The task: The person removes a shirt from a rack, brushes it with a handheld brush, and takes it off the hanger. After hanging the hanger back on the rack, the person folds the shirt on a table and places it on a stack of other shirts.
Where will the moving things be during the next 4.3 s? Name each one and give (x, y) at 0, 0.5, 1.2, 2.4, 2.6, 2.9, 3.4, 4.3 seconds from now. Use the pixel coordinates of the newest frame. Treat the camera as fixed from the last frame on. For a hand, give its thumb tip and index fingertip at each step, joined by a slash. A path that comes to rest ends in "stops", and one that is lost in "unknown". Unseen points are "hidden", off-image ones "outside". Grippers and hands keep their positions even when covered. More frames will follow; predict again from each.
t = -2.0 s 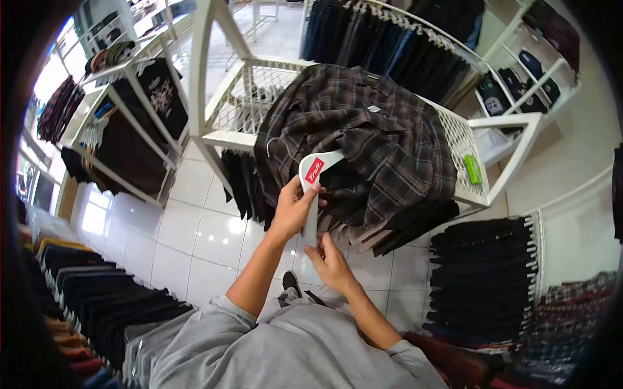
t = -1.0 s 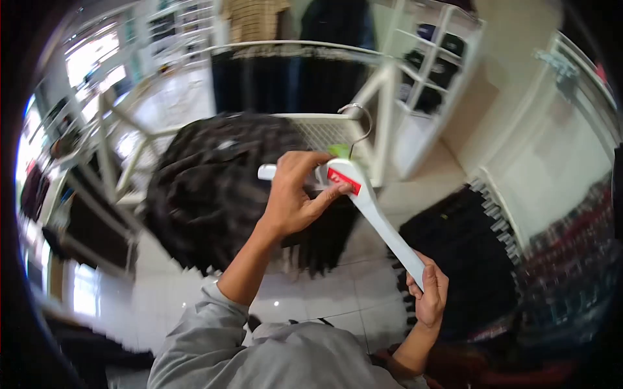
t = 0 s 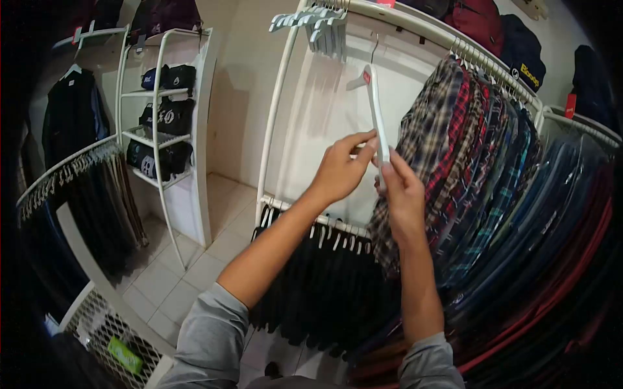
white hanger with red label: (371, 78) (356, 21) (348, 27) hidden hidden hidden hidden hidden
left hand: (375, 144)/(375, 136) (352, 56)/(355, 56) (330, 67)/(329, 55) unknown
right hand: (383, 165)/(386, 151) (358, 40)/(364, 40) (342, 39)/(345, 44) outside unknown

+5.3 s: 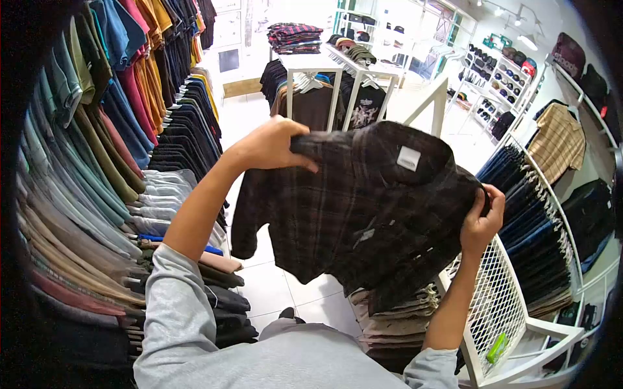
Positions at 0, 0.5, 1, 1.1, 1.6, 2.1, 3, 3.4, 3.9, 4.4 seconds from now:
dark brown plaid shirt: (355, 214) (374, 221) (343, 205) (340, 196) (348, 169) (345, 217) (401, 234) (416, 210) (423, 283) (473, 244)
left hand: (311, 167)/(308, 146) (301, 134)/(308, 132) (358, 112)/(369, 105) (361, 108)/(378, 101) (348, 108)/(377, 100) (331, 133)/(371, 158) (458, 172)/(458, 184) (487, 87)/(489, 98) (418, 89)/(422, 91) (454, 93)/(446, 87)
right hand: (481, 189)/(484, 189) (470, 227)/(472, 228) (354, 307)/(356, 291) (369, 256)/(373, 245) (381, 181)/(390, 180) (406, 205)/(401, 202) (411, 244)/(423, 235) (390, 292)/(395, 288) (489, 349)/(486, 351) (542, 333)/(540, 330)

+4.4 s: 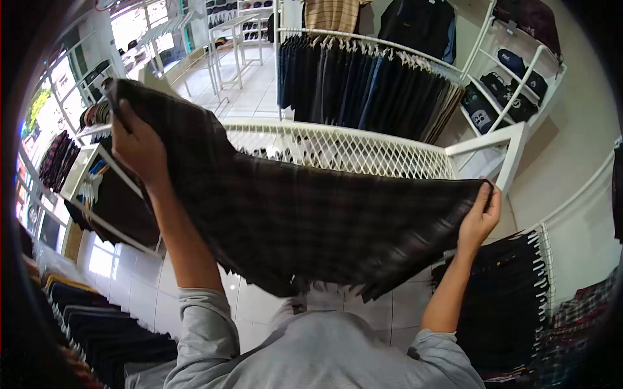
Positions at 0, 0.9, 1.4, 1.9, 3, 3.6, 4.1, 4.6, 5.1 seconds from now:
dark brown plaid shirt: (302, 224) (314, 176) (314, 168) (307, 194) (255, 178) (249, 175) (272, 179) (281, 180) (298, 192)
left hand: (125, 100)/(123, 99) (258, 82)/(257, 78) (222, 78)/(223, 73) (205, 151)/(207, 147) (209, 160)/(208, 151) (211, 162)/(209, 149) (225, 164)/(225, 156) (232, 148)/(225, 154) (236, 142)/(226, 150)
right hand: (487, 184)/(481, 179) (403, 123)/(406, 126) (419, 138)/(422, 135) (417, 183)/(419, 177) (259, 146)/(276, 141) (268, 94)/(272, 96) (323, 200)/(352, 176) (357, 159)/(365, 159) (391, 159)/(406, 170)

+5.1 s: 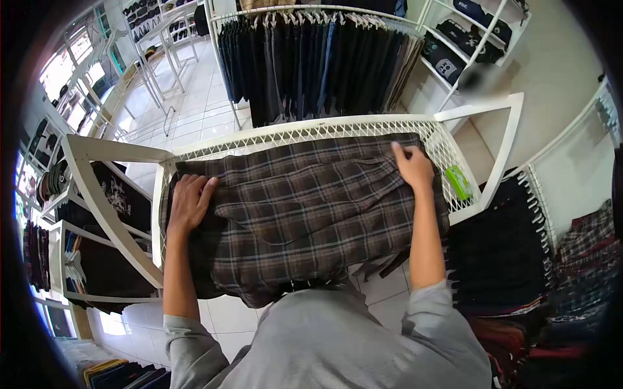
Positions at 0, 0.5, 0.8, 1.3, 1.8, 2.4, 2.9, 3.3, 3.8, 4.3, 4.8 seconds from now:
dark brown plaid shirt: (307, 214) (306, 212) (301, 210) (288, 202) (298, 209) (297, 214) (301, 226) (309, 242) (295, 208) (314, 198) (330, 205)
left hand: (213, 180)/(204, 191) (199, 156)/(187, 159) (188, 158)/(179, 163) (161, 150)/(154, 159) (191, 136)/(172, 125) (205, 206)/(185, 186) (213, 292)/(212, 283) (237, 337)/(245, 332) (160, 170)/(181, 176) (212, 240)/(197, 225) (318, 233)/(301, 209)
right hand: (393, 146)/(407, 151) (406, 133)/(418, 131) (410, 133)/(413, 132) (434, 119)/(438, 118) (413, 119)/(427, 119) (408, 160)/(423, 146) (428, 233)/(430, 225) (435, 252)/(433, 246) (435, 149)/(441, 150) (419, 208)/(437, 200) (449, 195)/(448, 193)

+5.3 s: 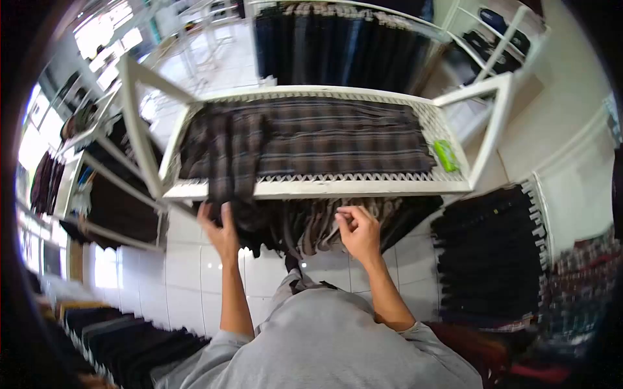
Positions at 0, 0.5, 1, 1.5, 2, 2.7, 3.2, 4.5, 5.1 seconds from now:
dark brown plaid shirt: (307, 139) (288, 155) (278, 134) (298, 135) (312, 138) (318, 120) (232, 121) (225, 98) (240, 134)
left hand: (226, 206)/(212, 202) (266, 208)/(264, 197) (234, 151)/(229, 139) (248, 138)/(245, 123) (377, 170)/(378, 155) (373, 122)/(369, 123) (173, 138)/(176, 143) (170, 103)/(158, 111) (235, 197)/(236, 178)
right hand: (339, 217)/(341, 210) (289, 242)/(291, 220) (350, 84)/(345, 85) (414, 136)/(425, 131) (407, 113)/(409, 107) (387, 73)/(380, 72) (226, 54)/(231, 53) (222, 37)/(225, 33) (307, 125)/(297, 123)

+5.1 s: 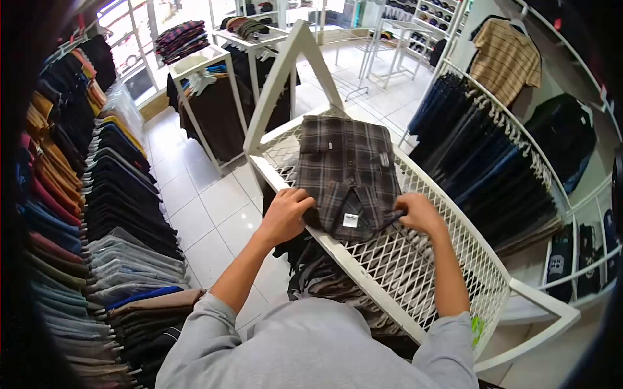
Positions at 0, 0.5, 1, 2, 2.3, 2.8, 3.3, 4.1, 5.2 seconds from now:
dark brown plaid shirt: (348, 175) (319, 188) (327, 197) (315, 190) (239, 169) (172, 129) (171, 111) (161, 68) (160, 46)
left hand: (298, 217)/(312, 206) (246, 208)/(285, 201) (276, 202)/(273, 193) (295, 217)/(299, 215) (194, 174)/(189, 160) (146, 137)/(145, 128) (147, 119)/(145, 112) (146, 71)/(144, 69) (151, 44)/(154, 41)
right hand: (403, 217)/(398, 208) (365, 167)/(371, 154) (391, 184)/(399, 171) (325, 141)/(333, 138) (270, 128)/(273, 134) (197, 119)/(201, 121) (191, 104)/(194, 102) (176, 56)/(182, 55) (169, 48)/(179, 43)

